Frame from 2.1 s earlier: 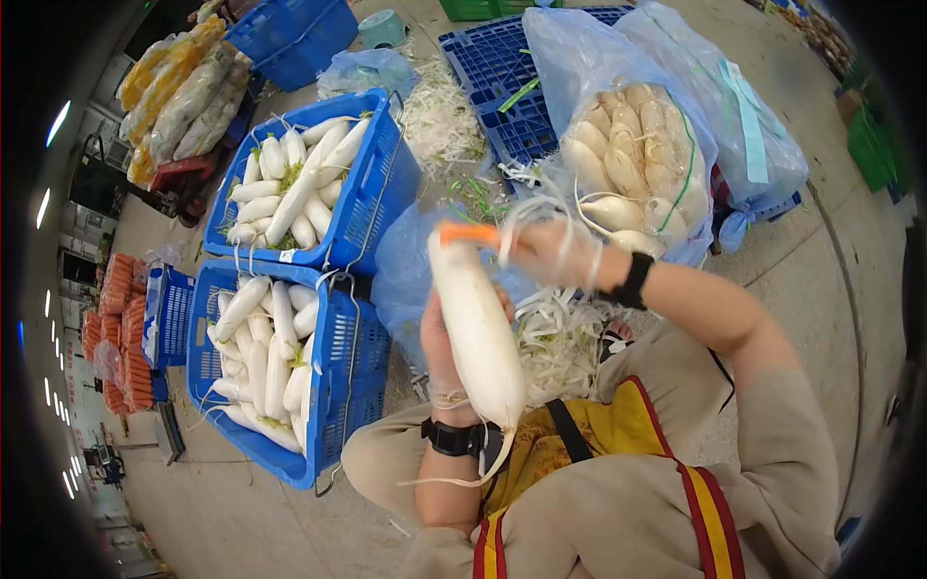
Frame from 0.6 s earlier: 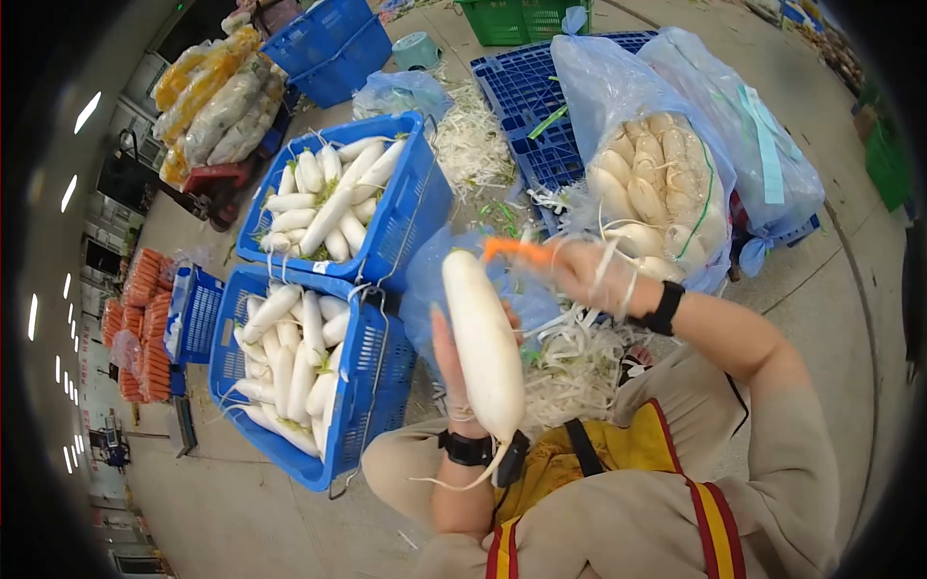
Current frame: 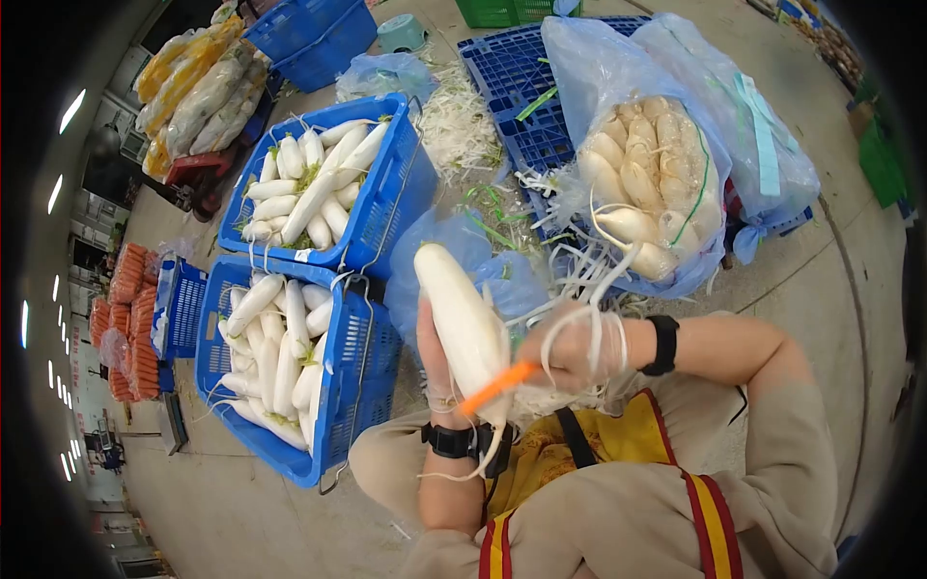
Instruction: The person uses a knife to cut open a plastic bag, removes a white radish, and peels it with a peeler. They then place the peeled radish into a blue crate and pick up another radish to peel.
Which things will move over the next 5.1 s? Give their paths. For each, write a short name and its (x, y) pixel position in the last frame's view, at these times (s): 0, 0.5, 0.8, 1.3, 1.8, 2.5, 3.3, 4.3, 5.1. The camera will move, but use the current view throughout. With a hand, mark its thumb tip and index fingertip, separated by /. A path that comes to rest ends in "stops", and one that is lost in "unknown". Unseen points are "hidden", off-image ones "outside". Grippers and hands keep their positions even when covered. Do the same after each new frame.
white radish: (465, 330) (486, 344) (456, 333) (485, 336) (463, 317) (462, 328) (478, 333) (484, 342) (412, 286)
orange peeler: (497, 388) (484, 279) (497, 383) (481, 268) (518, 191) (491, 371) (496, 316) (486, 227) (502, 280)
left hand: (431, 297)/(476, 292) (445, 294)/(491, 287) (418, 297)/(464, 289) (442, 295)/(485, 285) (440, 281)/(459, 275) (430, 290)/(467, 276) (439, 294)/(479, 287) (450, 306)/(490, 296) (410, 297)/(395, 268)
right hand: (519, 351)/(515, 338) (514, 290)/(517, 281) (531, 375)/(526, 364) (515, 278)/(510, 269) (544, 204)/(539, 201) (516, 348)/(512, 342) (524, 324)/(509, 306) (512, 239)/(520, 239) (497, 336)/(477, 300)

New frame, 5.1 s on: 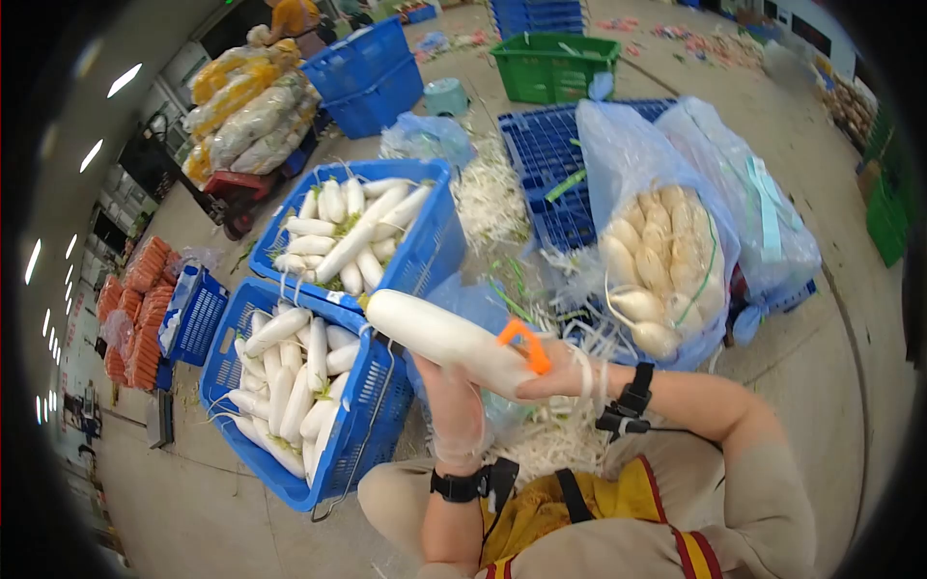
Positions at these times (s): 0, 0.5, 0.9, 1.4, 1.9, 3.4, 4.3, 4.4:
white radish: (449, 340) (482, 333) (486, 344) (489, 355) (508, 346) (518, 348) stops
orange peeler: (526, 345) (569, 293) (572, 231) (527, 294) (513, 316) (568, 243) (564, 250) (559, 252)
left hand: (450, 348)/(436, 322) (486, 368)/(479, 318) (499, 361)/(471, 339) (494, 359)/(472, 336) (522, 367)/(490, 349) (534, 377)/(506, 351) (531, 368)/(498, 352) (535, 369)/(502, 352)
right hand: (517, 391)/(501, 360) (569, 344)/(543, 347) (583, 258)/(580, 265) (545, 318)/(554, 314) (538, 336)/(546, 329) (580, 268)/(579, 261) (572, 277)/(572, 277) (563, 282)/(562, 282)

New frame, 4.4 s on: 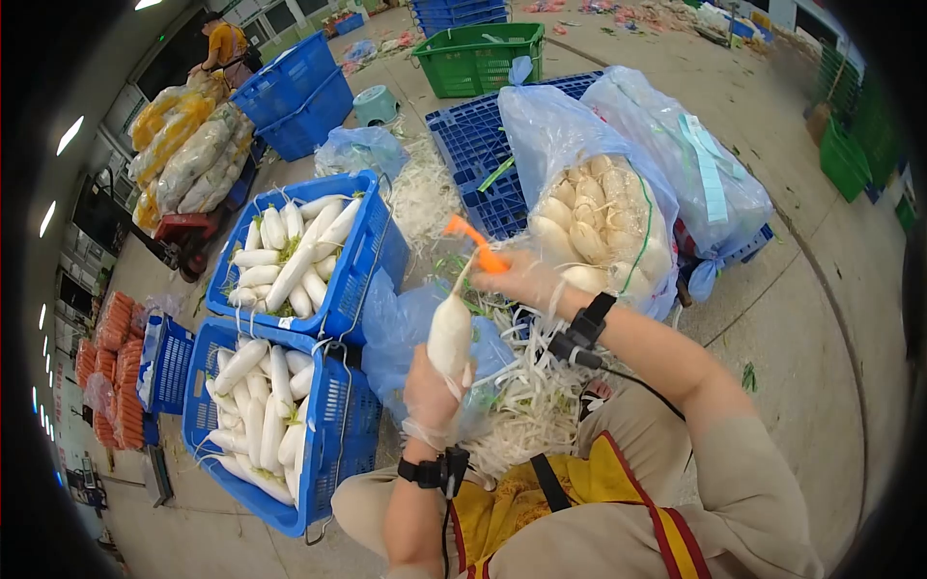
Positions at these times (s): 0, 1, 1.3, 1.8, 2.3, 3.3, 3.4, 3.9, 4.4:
white radish: (449, 342) (305, 363) (245, 393) stops
white radish with long root: (599, 310) (599, 310) (599, 310) (576, 279) (587, 272) (451, 381) (425, 370) (427, 371) (433, 381)
orange peeler: (477, 243) (478, 291) (560, 189) (531, 298) (523, 252) (446, 329) (456, 434) (443, 374) (441, 296)
left hand: (472, 362)/(439, 350) (306, 364)/(294, 357) (464, 375)/(462, 364) (491, 389)/(487, 359) (517, 347)/(543, 354) (419, 352)/(455, 341) (402, 348)/(436, 342) (402, 347)/(437, 340) (408, 350)/(444, 339)
right hand: (484, 271)/(486, 272) (497, 303)/(496, 272) (569, 209)/(573, 210) (550, 303)/(560, 296) (549, 268)/(554, 264) (468, 342)/(470, 330) (485, 407)/(479, 392) (482, 376)/(470, 366) (472, 316)/(461, 306)

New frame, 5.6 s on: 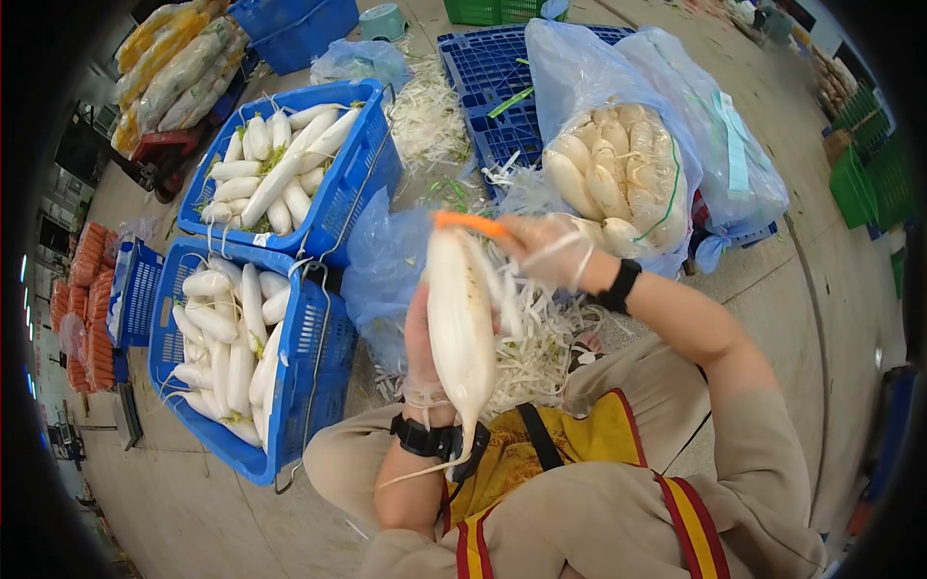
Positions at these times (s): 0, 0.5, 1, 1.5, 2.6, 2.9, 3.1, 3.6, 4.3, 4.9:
white radish with long root: (461, 321) (461, 312) (442, 306) (470, 303) (471, 305) (460, 304) (440, 314) (443, 315) (455, 319) (446, 320)
orange peeler: (472, 224) (481, 222) (470, 308) (465, 243) (482, 261) (501, 194) (483, 295) (471, 363) (461, 299) (448, 285)
left hand: (428, 280)/(472, 271) (427, 282)/(477, 268) (403, 272)/(452, 257) (474, 302)/(466, 273) (462, 289)/(474, 267) (436, 288)/(461, 275) (391, 274)/(445, 267) (399, 273)/(449, 267) (416, 272)/(459, 267) (404, 279)/(453, 275)
right hand: (507, 266)/(498, 256) (511, 243)/(505, 230) (509, 309)/(496, 295) (503, 269)/(507, 261) (519, 250)/(506, 239) (532, 214)/(524, 199) (515, 272)/(512, 267) (500, 329)/(490, 320) (493, 289)/(493, 278) (485, 299)/(475, 289)

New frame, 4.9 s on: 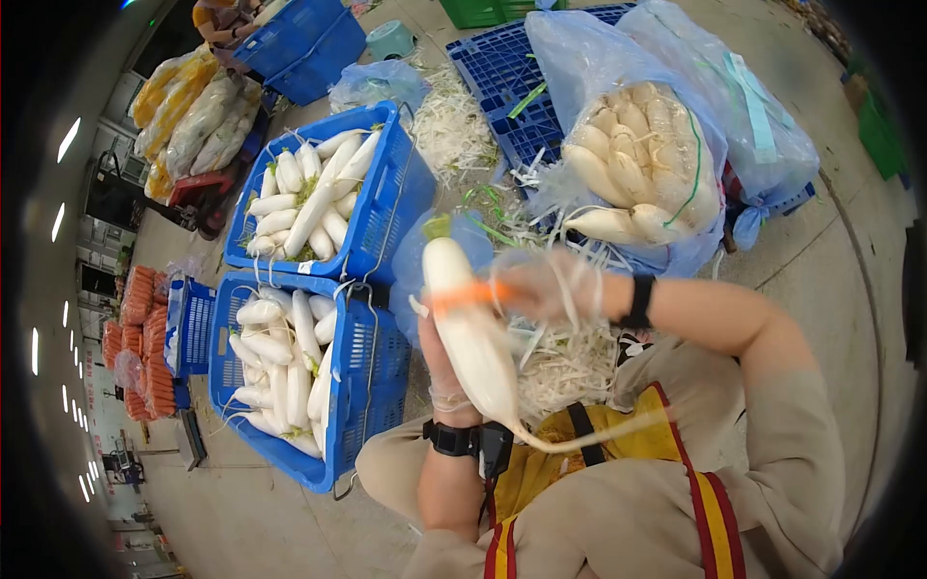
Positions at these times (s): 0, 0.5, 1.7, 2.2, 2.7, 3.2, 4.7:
white radish with long root: (471, 330) (489, 335) (486, 337) (491, 338) (469, 339) (477, 329) (258, 329)
orange peeler: (472, 295) (479, 225) (476, 276) (496, 212) (487, 329) (571, 168) (687, 159)
left hand: (426, 295)/(473, 286) (455, 294)/(498, 283) (448, 298)/(494, 289) (456, 298)/(502, 285) (436, 298)/(481, 284) (441, 293)/(486, 282) (214, 339)/(234, 299)
right hand: (509, 306)/(500, 297) (508, 239)/(505, 236) (519, 299)/(507, 284) (524, 235)/(532, 232) (521, 322)/(515, 312) (582, 189)/(577, 177) (727, 246)/(732, 242)

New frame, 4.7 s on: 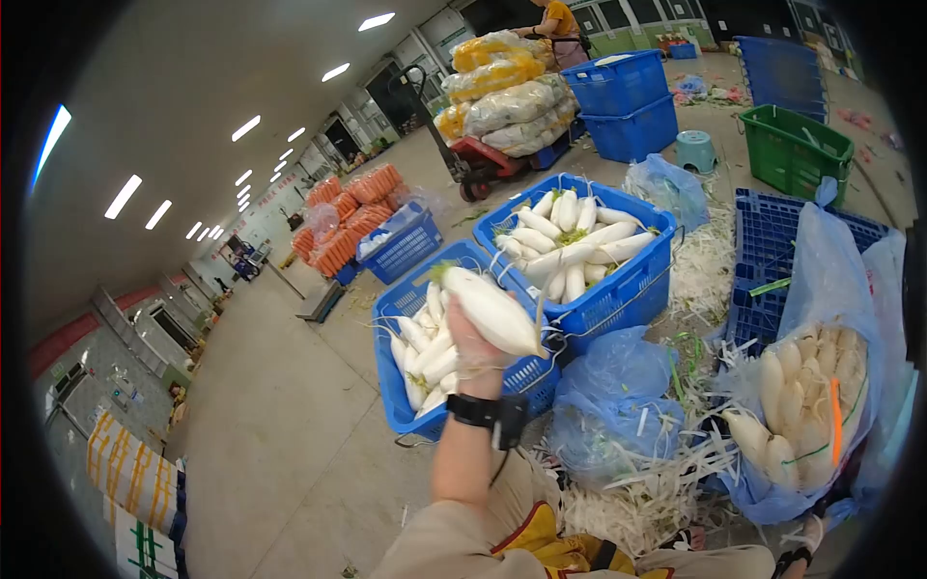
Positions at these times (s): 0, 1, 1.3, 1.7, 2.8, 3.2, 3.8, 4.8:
white radish with long root: (490, 310) (591, 414) (579, 409) (598, 412) (594, 409) (589, 402) (583, 398) (592, 409)
dark cleaver knife: hidden (641, 293) (661, 346) (669, 359) (676, 367) (659, 381) (645, 401) (684, 370)
left hand: (455, 288)/(490, 279) (574, 373)/(609, 386) (563, 372)/(598, 384) (584, 374)/(613, 385) (581, 369)/(615, 382) (572, 363)/(611, 374) (560, 359)/(597, 367) (575, 372)/(612, 383)
right hand: (812, 520)/(818, 520) (648, 423)/(650, 377) (653, 422)/(653, 419) (663, 432)/(660, 429) (670, 443)/(675, 444) (668, 451)/(678, 433) (661, 462)/(674, 454) (695, 437)/(659, 453)

